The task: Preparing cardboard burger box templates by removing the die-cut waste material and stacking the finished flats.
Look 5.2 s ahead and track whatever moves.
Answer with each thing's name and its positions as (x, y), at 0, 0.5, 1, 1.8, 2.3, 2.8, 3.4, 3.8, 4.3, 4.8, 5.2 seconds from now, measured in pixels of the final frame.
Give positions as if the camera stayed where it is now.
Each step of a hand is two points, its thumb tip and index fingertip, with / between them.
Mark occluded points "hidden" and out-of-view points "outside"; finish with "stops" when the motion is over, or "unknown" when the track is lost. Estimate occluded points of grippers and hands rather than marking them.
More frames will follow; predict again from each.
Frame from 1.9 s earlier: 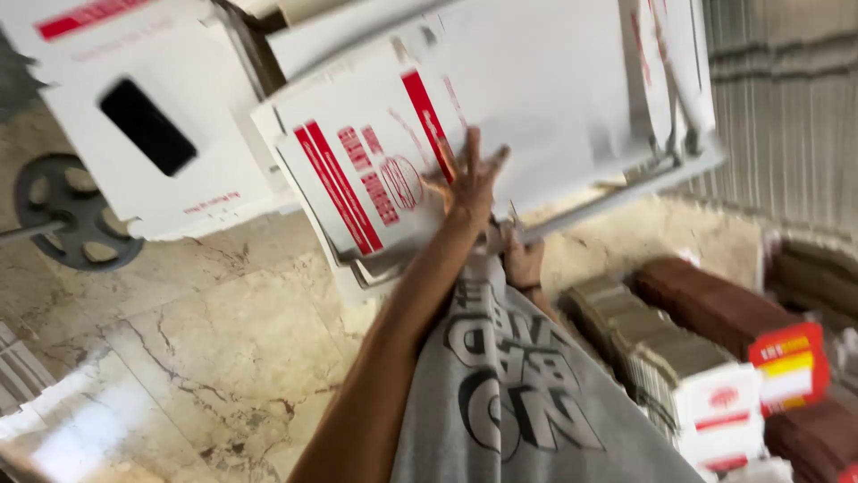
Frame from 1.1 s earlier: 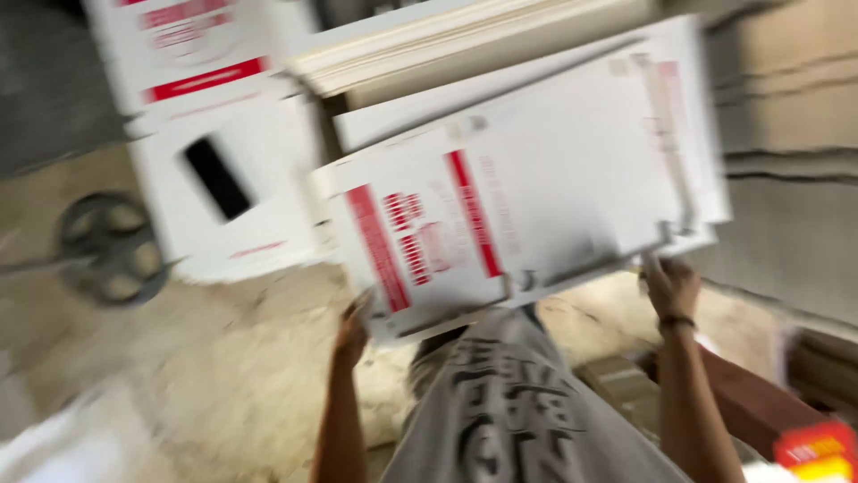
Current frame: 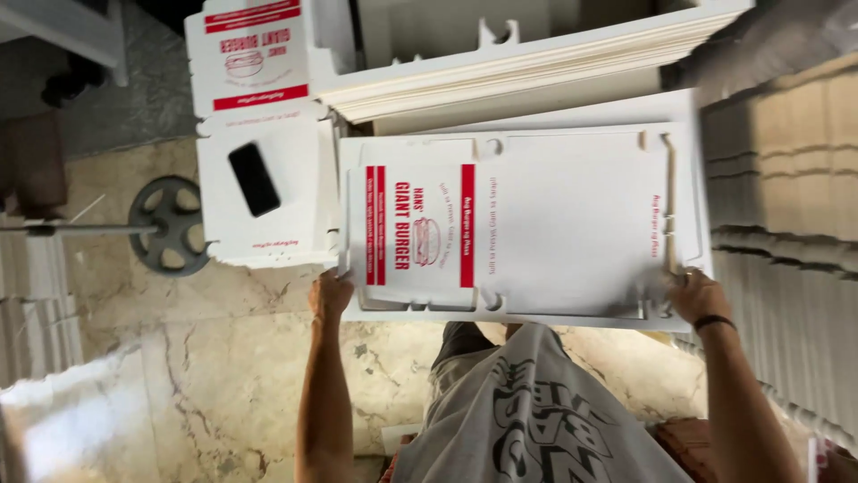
die-cut white and red burger box flats: (512, 223) (493, 232) (517, 224) stops
white cardboard waste frame: (509, 317) (496, 315) (505, 315) (510, 312) (517, 286) (535, 323) (537, 337) (531, 246) (497, 20) (497, 46) (496, 59)
left hand: (349, 276)/(348, 269) (359, 255)/(347, 253) (340, 245)/(340, 257) (331, 242)/(332, 236) (290, 201)/(282, 203) (319, 268)/(309, 272) (347, 282)/(346, 285) (274, 180)/(261, 170) outside outside/(286, 18) (354, 116)/(363, 86)
right hand: (665, 277)/(681, 276) (666, 226)/(675, 232) (700, 216)/(704, 233) (712, 204)/(721, 218) unknown

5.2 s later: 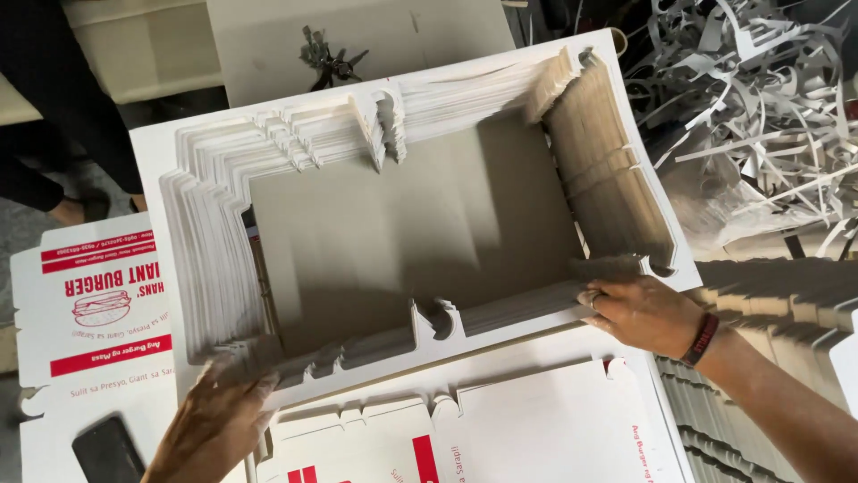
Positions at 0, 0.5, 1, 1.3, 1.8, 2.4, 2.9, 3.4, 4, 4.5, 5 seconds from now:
die-cut white and red burger box flats: (463, 436) (463, 436) (463, 436) (463, 436) (463, 436) (463, 436) (461, 433) outside outside outside outside
white cardboard waste frame: (442, 346) (444, 349) (442, 349) (441, 355) (439, 347) (460, 356) stops
left hand: (264, 416)/(273, 376) (414, 104)/(448, 47) (419, 79)/(462, 47) (441, 97)/(449, 63) (433, 72)/(451, 51) (380, 478)/(355, 445) outside outside outside outside outside
right hand: (590, 320)/(589, 298) (591, 329)/(581, 301) (585, 327)/(569, 307) (589, 329)/(577, 315) (590, 314)/(574, 321) (532, 332)/(518, 299) (634, 471)/(649, 458) outside outside outside outside

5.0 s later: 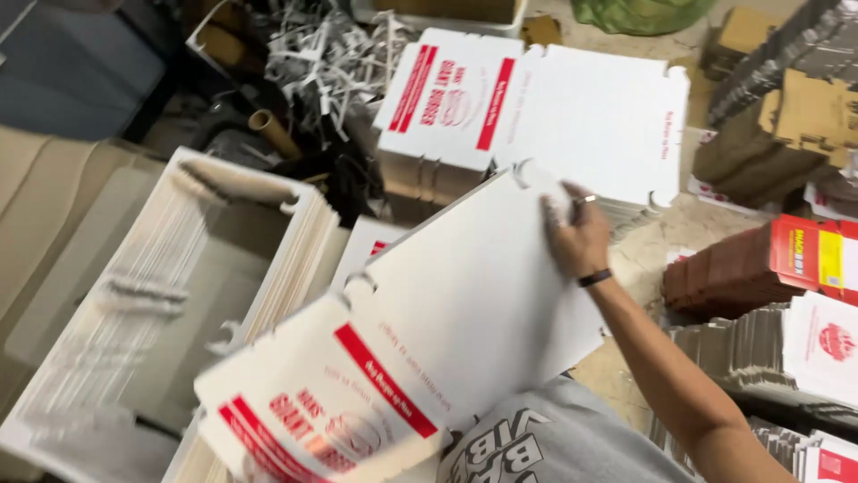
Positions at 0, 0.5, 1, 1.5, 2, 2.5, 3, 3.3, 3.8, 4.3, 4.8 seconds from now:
die-cut white and red burger box flats: (416, 342) (539, 96) (540, 122) (548, 106) (509, 130) stops
rectangular printed burger box sheets: (369, 248) (369, 248) (369, 248) (369, 248) (369, 248) (329, 416) (346, 408) (327, 415) (313, 412) stops
left hand: (346, 389)/(276, 423) (373, 38)/(368, 41) (368, 131)/(361, 129) (378, 135)/(369, 127) (348, 353)/(329, 348) outside outside outside outside outside outside
right hand: (546, 200)/(561, 187) (697, 67)/(733, 45) (669, 111)/(691, 92) (473, 149)/(478, 124) (477, 240)/(494, 243) (483, 256)/(488, 251) (489, 241)/(498, 227) (489, 249)/(492, 234) (479, 255)/(488, 241) (477, 259)/(490, 243) (470, 263)/(484, 245)

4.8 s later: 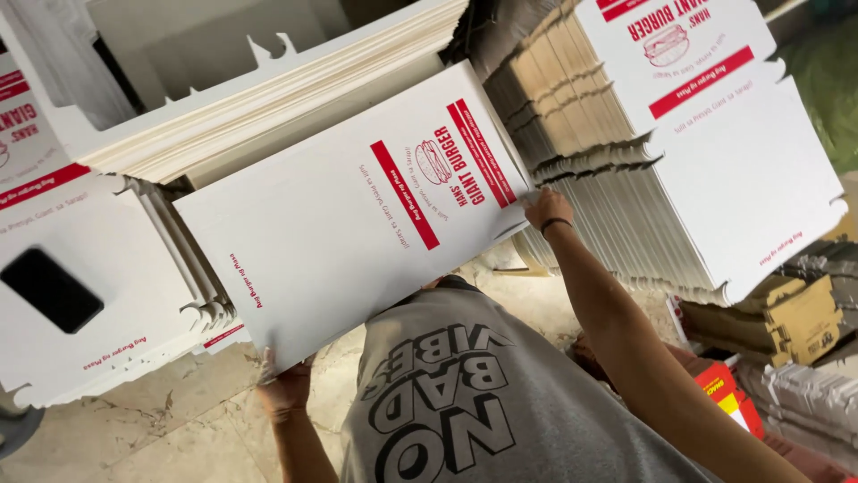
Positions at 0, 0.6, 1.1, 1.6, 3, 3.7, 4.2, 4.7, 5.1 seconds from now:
rectangular printed burger box sheets: (355, 215) (370, 200) (368, 201) (368, 192) (384, 217) (374, 218) (373, 215) (369, 231) (369, 236)
left hand: (273, 350)/(271, 329) (257, 392)/(271, 340) (315, 313)/(329, 291) (242, 321)/(248, 320) (478, 220)/(446, 168) (467, 258)/(458, 197) (473, 243)/(454, 190) (413, 151)/(399, 122) (438, 180)/(418, 127)
right hand: (519, 200)/(540, 196) (494, 247)/(474, 271) (539, 194)/(519, 194) (541, 151)/(555, 145) (528, 231)/(534, 252) (504, 249)/(502, 268) (525, 246)/(520, 251) (505, 189)/(531, 201) (493, 156)/(514, 169)

